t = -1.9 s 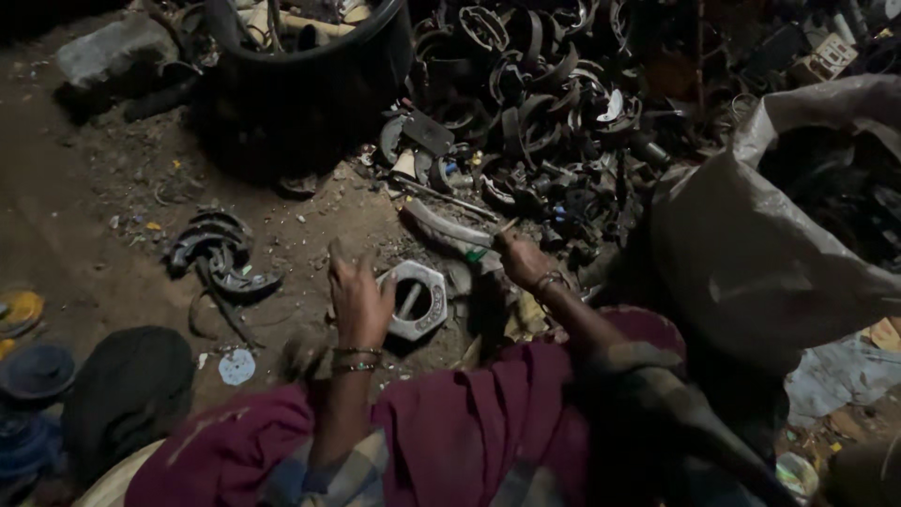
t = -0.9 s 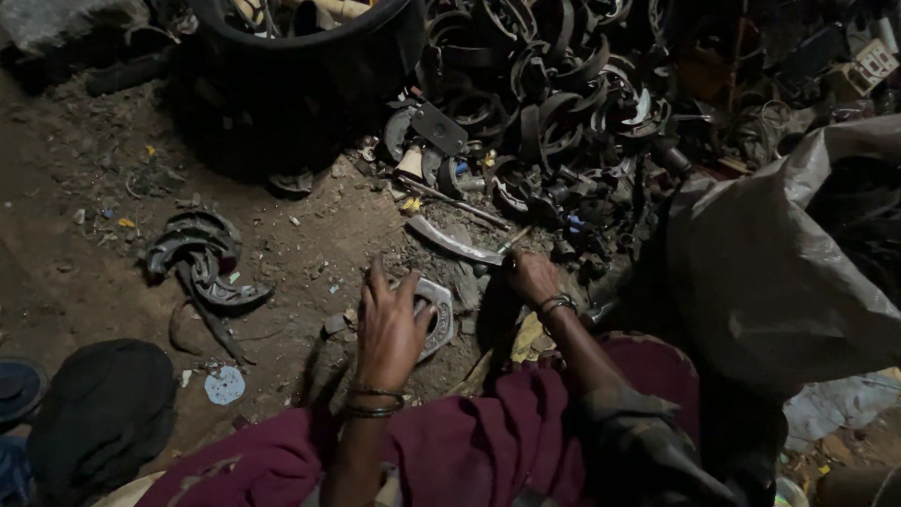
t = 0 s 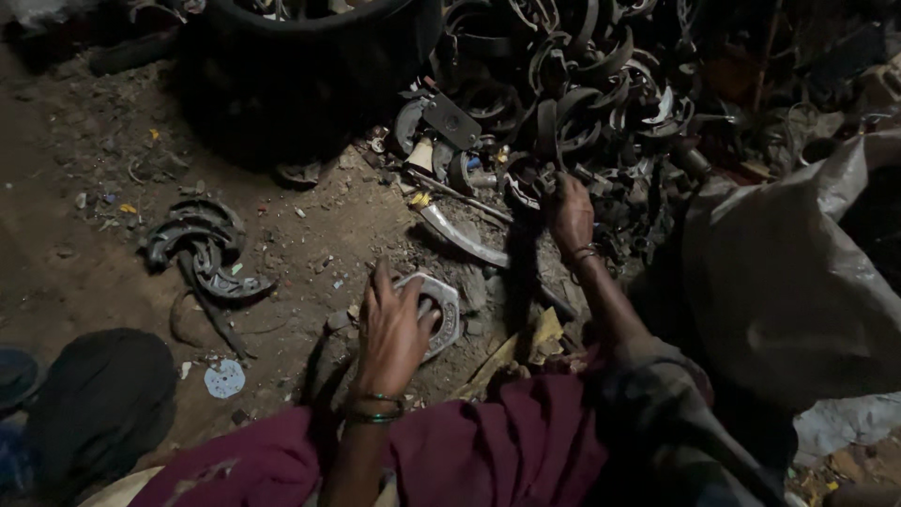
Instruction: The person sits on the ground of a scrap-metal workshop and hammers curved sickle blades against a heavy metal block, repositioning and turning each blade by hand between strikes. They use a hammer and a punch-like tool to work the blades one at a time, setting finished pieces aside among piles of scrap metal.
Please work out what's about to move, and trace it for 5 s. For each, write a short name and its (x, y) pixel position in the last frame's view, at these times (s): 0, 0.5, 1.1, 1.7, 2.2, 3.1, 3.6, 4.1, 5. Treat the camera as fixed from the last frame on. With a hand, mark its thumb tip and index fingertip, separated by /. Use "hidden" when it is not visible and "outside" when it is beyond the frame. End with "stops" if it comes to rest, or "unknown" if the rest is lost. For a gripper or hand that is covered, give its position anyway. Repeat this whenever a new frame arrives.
curved metal brake shoe: (520, 193) (520, 193) (529, 182) (520, 192) (445, 268) (436, 289) (432, 291) (433, 289) (436, 285)
left hand: (435, 315)/(415, 276) (433, 328)/(416, 286) (431, 330)/(414, 285) (440, 313)/(422, 272) (444, 300)/(428, 275) (409, 298)/(409, 293) (409, 301)/(401, 275) (403, 297)/(395, 276) (409, 291)/(401, 276)
right hand: (548, 189)/(554, 170) (574, 198)/(574, 179) (542, 204)/(539, 189) (538, 184)/(528, 177) (461, 240)/(452, 233) (747, 327)/(734, 313) (650, 355)/(663, 359) (672, 335)/(684, 338) (666, 346)/(673, 346)

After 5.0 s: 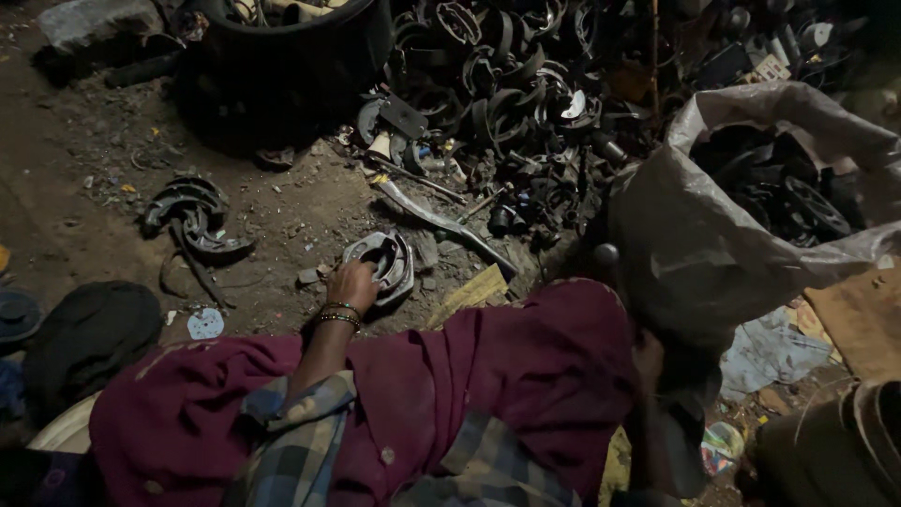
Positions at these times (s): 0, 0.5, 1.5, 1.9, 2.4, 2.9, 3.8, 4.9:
curved metal brake shoe: (397, 258) (397, 258) (400, 276) (394, 270) (368, 260) (371, 259) (367, 263) (364, 262)
hammer with wooden handle: (615, 275) (811, 194) (525, 218) (488, 197) (448, 220) (416, 231) (397, 251) (388, 252)
left hand: (380, 283)/(373, 271) (379, 277)/(371, 260) (391, 303)/(382, 279) (386, 290)/(387, 292) (348, 278)/(350, 281) (349, 271)/(350, 275) (355, 277)/(356, 276) (357, 273)/(355, 276)
right hand: (613, 317)/(621, 319) (694, 266)/(690, 264) (484, 247)/(491, 246) (473, 243)/(477, 231) (448, 259)/(455, 237) (420, 270)/(434, 248) (415, 284)/(428, 255) (416, 282)/(421, 268)

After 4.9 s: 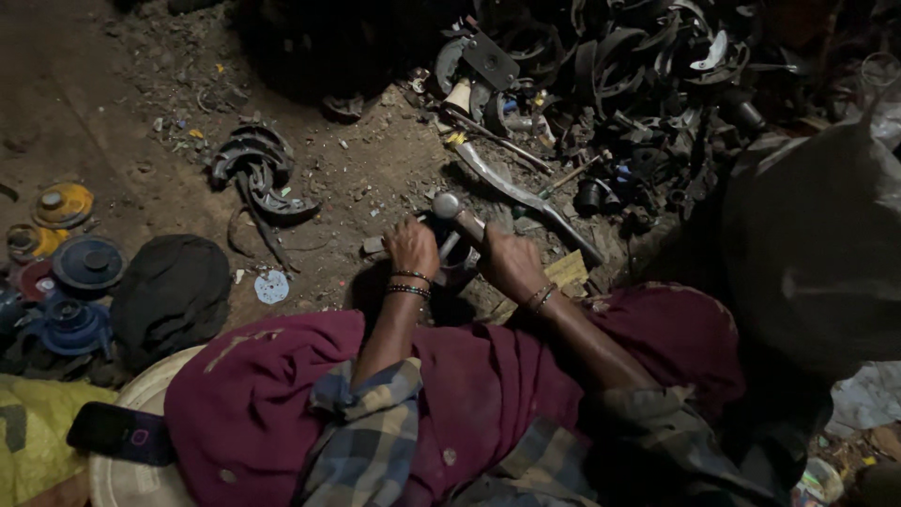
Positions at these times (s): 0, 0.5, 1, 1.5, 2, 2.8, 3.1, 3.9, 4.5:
hammer with wooden handle: (458, 217) (459, 213) (459, 214) (485, 202) (471, 208) stops
right hand: (485, 252)/(492, 238) (480, 252)/(494, 238) (478, 255)/(489, 224) (488, 243)/(505, 217) (485, 247)/(497, 217) stops

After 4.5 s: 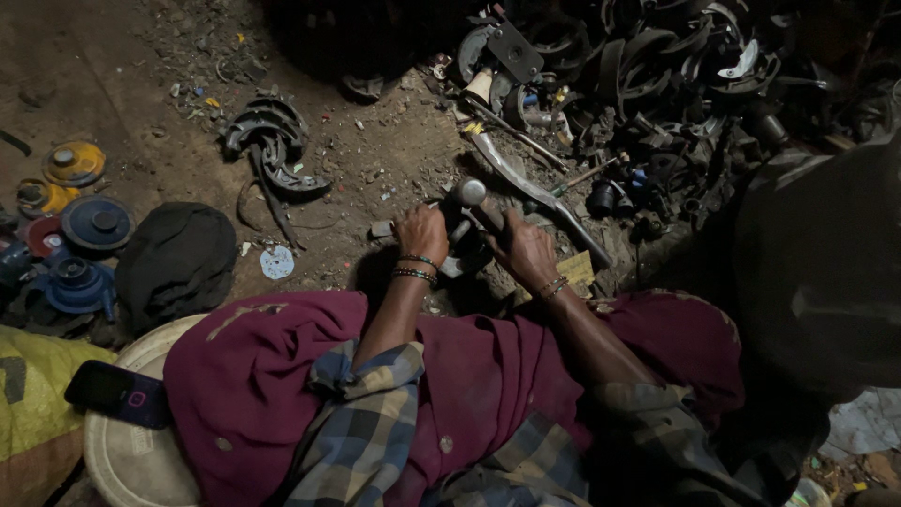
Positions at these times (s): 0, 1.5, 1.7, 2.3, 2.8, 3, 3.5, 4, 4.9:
hammer with wooden handle: (479, 201) (519, 181) (539, 190) (533, 193) (574, 187) (489, 206) (519, 199) (547, 199) (485, 197)
right hand: (487, 236)/(505, 217) (521, 222)/(530, 195) (515, 224)/(522, 200) (518, 226)/(524, 200) (541, 218)/(543, 203) (502, 234)/(522, 216) (506, 223)/(517, 197) (525, 219)/(525, 207) (491, 221)/(515, 191)

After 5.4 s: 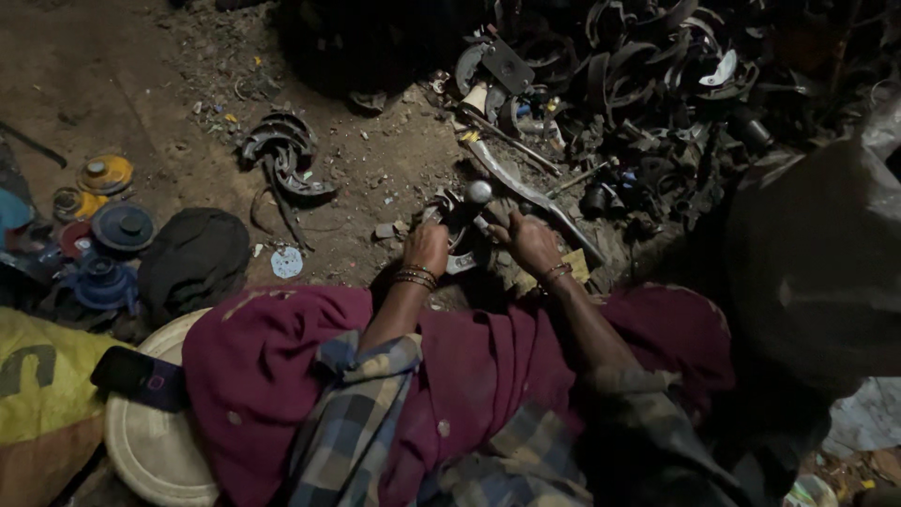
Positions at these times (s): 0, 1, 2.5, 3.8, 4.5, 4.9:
curved metal brake shoe: (445, 208) (461, 220) (453, 211) (465, 218) (469, 216) (460, 217)
hammer with wooden handle: (487, 204) (528, 191) (503, 224) (522, 218) (513, 210) (513, 224)
left hand: (439, 237)/(440, 239) (466, 250)/(466, 246) (462, 249)/(456, 240) (475, 263)/(461, 258) stops
right hand: (485, 228)/(510, 215) (531, 212)/(542, 208) (508, 238)/(529, 225) (522, 235)/(539, 222) (513, 226)/(532, 207) (516, 234)/(537, 221)

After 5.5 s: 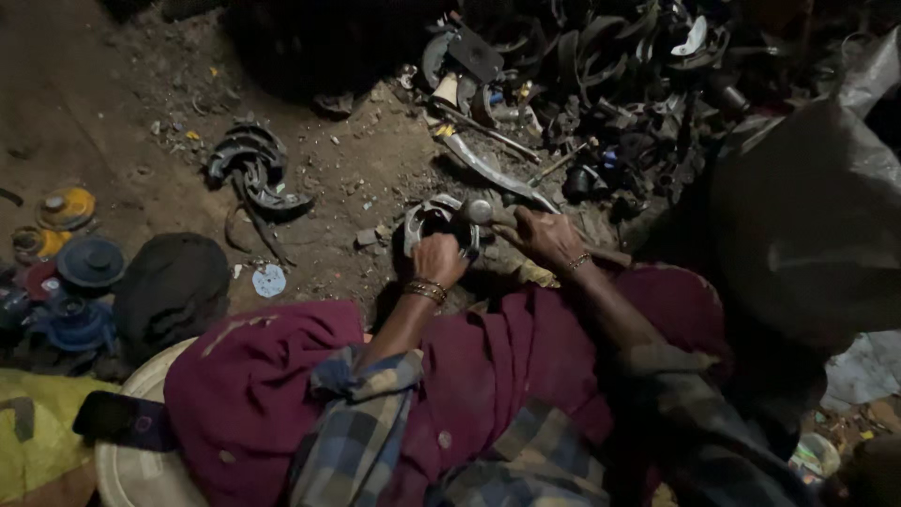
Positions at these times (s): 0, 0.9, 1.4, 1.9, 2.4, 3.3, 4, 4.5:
curved metal brake shoe: (439, 211) (451, 221) (443, 215) (447, 212) (446, 213) (445, 214) (436, 210) (422, 203)
hammer with wooden handle: (491, 217) (530, 174) (505, 193) (515, 179) (513, 178) (497, 197) (479, 203) (477, 194)
left hand: (457, 253)/(450, 254) (436, 222)/(448, 208) (420, 219)/(415, 213) (427, 214)/(421, 207) (428, 206)/(417, 201) (421, 210)/(421, 207) (416, 207)/(414, 203) (406, 217)/(396, 191)
right hand: (501, 232)/(522, 214) (531, 195)/(530, 198) (508, 223)/(518, 201) (510, 208)/(519, 188) (506, 212)/(521, 190) (493, 219)/(508, 200) (486, 225)/(511, 220) (479, 217)/(504, 212)

